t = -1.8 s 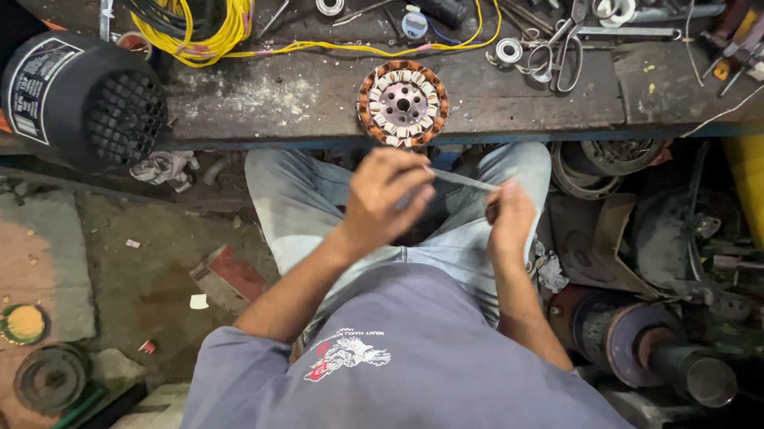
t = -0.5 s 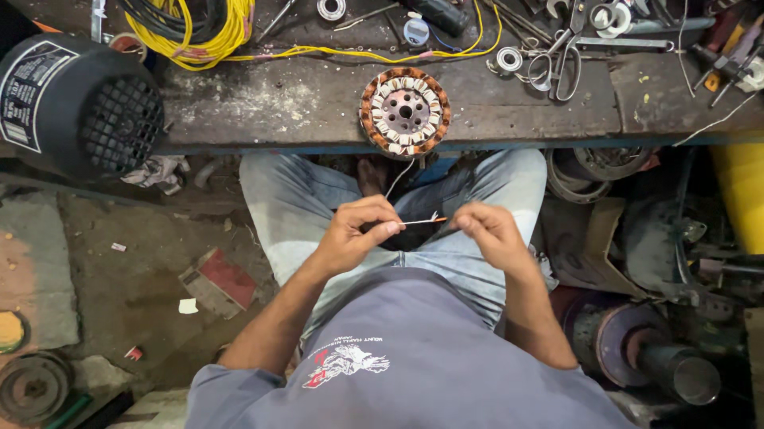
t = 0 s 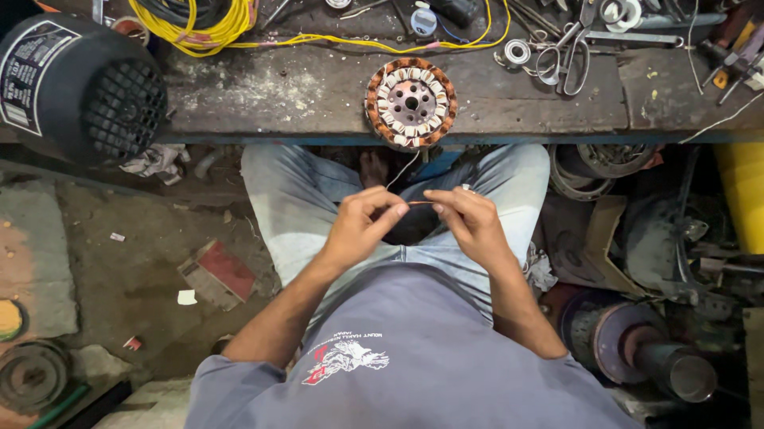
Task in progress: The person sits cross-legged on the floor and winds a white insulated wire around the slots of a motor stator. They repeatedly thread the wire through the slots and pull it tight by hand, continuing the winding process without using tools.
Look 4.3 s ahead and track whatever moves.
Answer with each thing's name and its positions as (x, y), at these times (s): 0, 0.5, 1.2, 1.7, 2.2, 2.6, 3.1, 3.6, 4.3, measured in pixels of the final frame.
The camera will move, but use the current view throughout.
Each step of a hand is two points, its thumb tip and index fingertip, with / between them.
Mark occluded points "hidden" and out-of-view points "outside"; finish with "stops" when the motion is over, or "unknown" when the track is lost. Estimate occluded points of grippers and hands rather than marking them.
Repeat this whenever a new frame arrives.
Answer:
white wire with copper tip: (394, 181) (369, 181) (482, 184) (473, 190) (468, 182) (468, 191) (470, 189) (472, 186) (426, 145)
left hand: (403, 209)/(402, 207) (401, 212)/(389, 218) (348, 90)/(338, 85) (354, 90)/(341, 85) stops
right hand: (436, 209)/(428, 195) (453, 186)/(441, 178) (444, 110)/(448, 103) (435, 132)/(430, 128) (444, 142)/(435, 135) (434, 145)/(427, 140) (436, 136)/(428, 130) (436, 134)/(433, 130) (432, 133)/(432, 122)

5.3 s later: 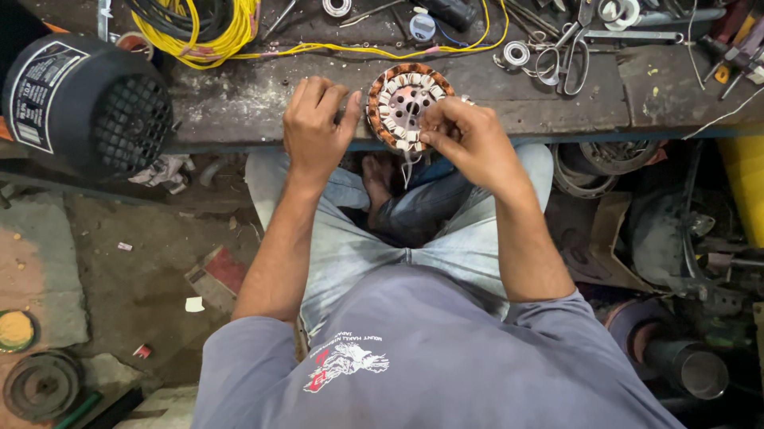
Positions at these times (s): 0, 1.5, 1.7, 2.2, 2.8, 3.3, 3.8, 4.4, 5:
white wire with copper tip: (407, 170) (462, 167) (460, 180) (463, 205) (433, 126) (427, 122) (422, 121) (425, 127) (426, 127)
left hand: (358, 96)/(346, 95) (413, 137)/(410, 130) (377, 110)/(375, 109) (365, 108)/(364, 109) (373, 106)/(369, 107) (377, 108)/(373, 107) (378, 107)/(374, 107) (378, 110)/(375, 109) (381, 114)/(376, 111)
right hand: (428, 139)/(432, 125) (436, 135)/(440, 132) (441, 143)/(443, 138) (443, 145)/(442, 142) (432, 131)/(431, 121) (421, 121)/(423, 110) (419, 121)/(424, 111) (413, 126)/(419, 119) (418, 128)/(428, 124)

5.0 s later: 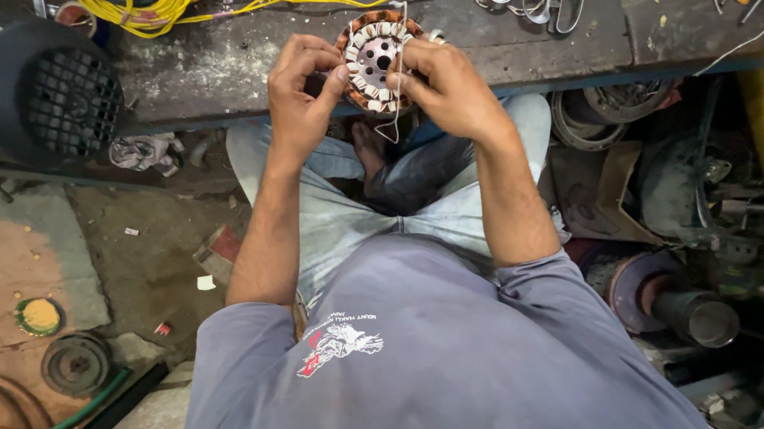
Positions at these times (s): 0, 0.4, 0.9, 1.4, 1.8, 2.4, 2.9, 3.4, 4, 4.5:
white wire with copper tip: (399, 81) (401, 87) (400, 89) (387, 129) (394, 113) (396, 107) (388, 112) (379, 118) (385, 108) (382, 121)
left hand: (346, 71)/(340, 67) (386, 92)/(369, 54) (381, 89)/(366, 49) (390, 88)/(384, 70) (389, 90)/(380, 85) (392, 96)/(383, 90) (395, 123)/(383, 113) (385, 127)/(369, 118) (387, 116)/(384, 116) (361, 116)/(364, 127)
right hand: (390, 83)/(402, 78) (396, 93)/(396, 82) (394, 97)/(398, 83) (422, 83)/(422, 74) (399, 120)/(393, 119) (400, 119)/(393, 126) (399, 122)/(390, 123) (406, 145)/(410, 153) (419, 176)/(423, 183) (423, 181)/(428, 186)

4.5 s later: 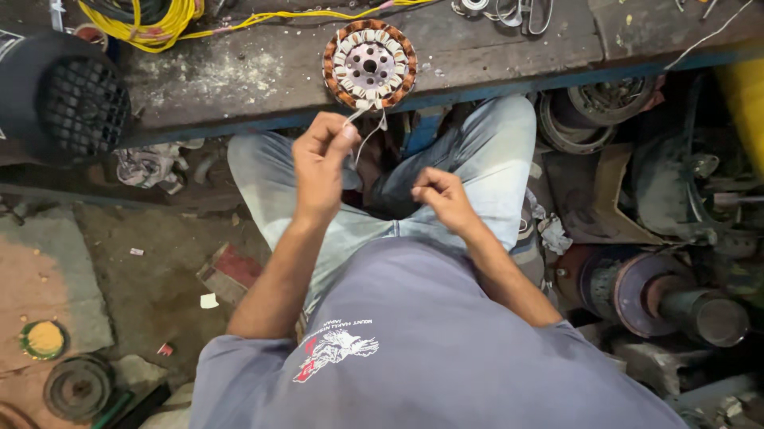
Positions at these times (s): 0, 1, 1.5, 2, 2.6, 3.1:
round copper-wound motor stator: (370, 66) (378, 77) (372, 77) (377, 85) (372, 82) (370, 79)
white wire with copper tip: (368, 129) (441, 138) (420, 156) (406, 119) (407, 120) (383, 131)
left hand: (352, 127)/(356, 137) (372, 75)/(369, 28) (365, 78)/(360, 56) (377, 110)/(381, 87) (383, 114)/(379, 93) (379, 111)/(373, 91)
right hand: (417, 190)/(422, 194) (611, 222)/(598, 225) (477, 226)/(477, 234) (395, 186)/(400, 154) (419, 175)/(424, 170) (391, 164)/(385, 165)

